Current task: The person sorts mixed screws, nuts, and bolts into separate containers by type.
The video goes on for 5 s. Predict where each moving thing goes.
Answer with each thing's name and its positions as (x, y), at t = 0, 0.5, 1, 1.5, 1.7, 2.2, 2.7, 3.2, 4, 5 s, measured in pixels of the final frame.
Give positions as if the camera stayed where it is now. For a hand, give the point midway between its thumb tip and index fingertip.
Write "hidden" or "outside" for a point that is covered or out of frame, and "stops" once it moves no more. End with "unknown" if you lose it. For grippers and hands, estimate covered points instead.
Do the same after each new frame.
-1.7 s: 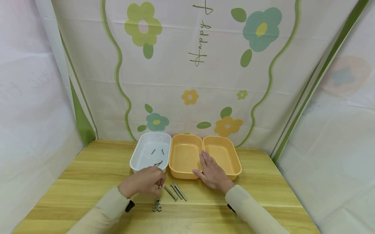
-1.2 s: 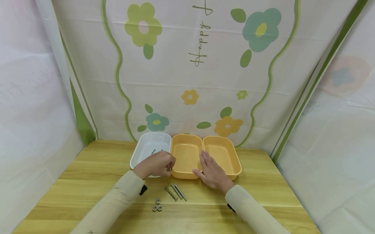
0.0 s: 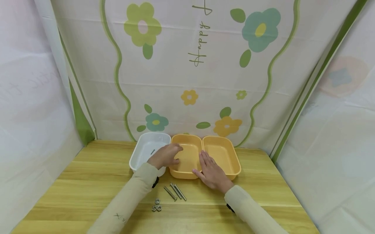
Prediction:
steel hex nut: (157, 201) (157, 201) (157, 201) (157, 201) (157, 201) (157, 201) (157, 200) (159, 196) (169, 179) (178, 161)
left hand: (180, 157) (171, 163) (161, 186) (155, 202) (153, 204) (154, 205) (155, 205) (158, 201) (168, 183) (177, 165)

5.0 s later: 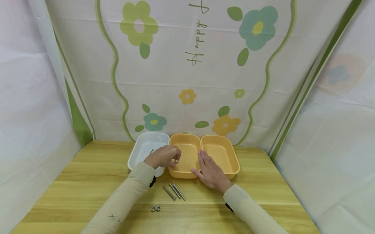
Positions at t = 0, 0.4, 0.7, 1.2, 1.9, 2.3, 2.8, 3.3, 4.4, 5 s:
steel hex nut: (153, 209) (153, 209) (153, 209) (153, 209) (153, 209) (153, 209) (153, 209) (153, 208) (156, 190) (165, 175)
left hand: (175, 165) (179, 158) (175, 157) (168, 162) (155, 189) (150, 205) (151, 214) (151, 213) (155, 194) (163, 179)

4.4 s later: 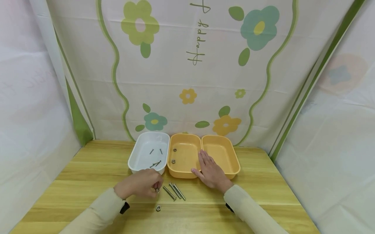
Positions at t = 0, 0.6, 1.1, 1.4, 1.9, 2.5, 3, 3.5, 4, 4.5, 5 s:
steel hex nut: (157, 190) (165, 175) (172, 167) (174, 162) (177, 161) (182, 157) stops
left hand: (155, 194) (163, 179) (170, 170) (173, 165) (177, 164) (177, 156) (169, 163) (164, 185) (158, 208) (156, 214) (157, 214)

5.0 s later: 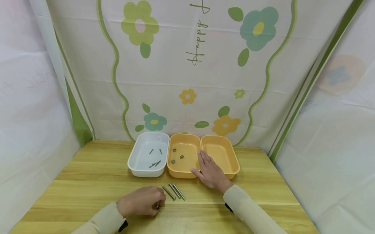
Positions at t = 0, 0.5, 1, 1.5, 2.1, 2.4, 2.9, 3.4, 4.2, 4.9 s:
steel hex nut: (158, 207) (157, 205) (161, 194) (168, 178) (176, 163) (177, 158) (174, 155) stops
left hand: (157, 214) (156, 211) (160, 199) (167, 182) (176, 166) (179, 160) (176, 157) (169, 161) (166, 188) (164, 191)

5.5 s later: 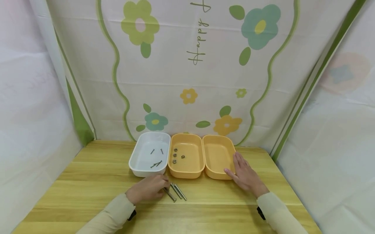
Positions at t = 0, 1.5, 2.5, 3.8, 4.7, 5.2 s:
long steel bolt: (170, 194) (182, 189) (199, 161) (216, 168) (207, 150) (207, 150)
left hand: (165, 194) (175, 189) (193, 162) (213, 158) (190, 160) (172, 185)

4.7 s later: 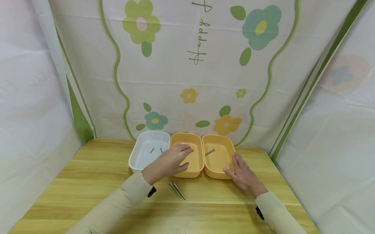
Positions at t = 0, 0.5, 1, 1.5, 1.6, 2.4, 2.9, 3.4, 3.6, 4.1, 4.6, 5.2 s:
long steel bolt: (175, 190) (175, 190) (175, 190) (176, 191) (176, 190) (172, 194) (172, 193) (180, 187) (185, 183) (198, 172) (208, 166) (215, 163)
left hand: (190, 159) (172, 184) (168, 189) (170, 187) (169, 187) (164, 193) (162, 192) (171, 186) (175, 182) (188, 172) (199, 167) (208, 166)

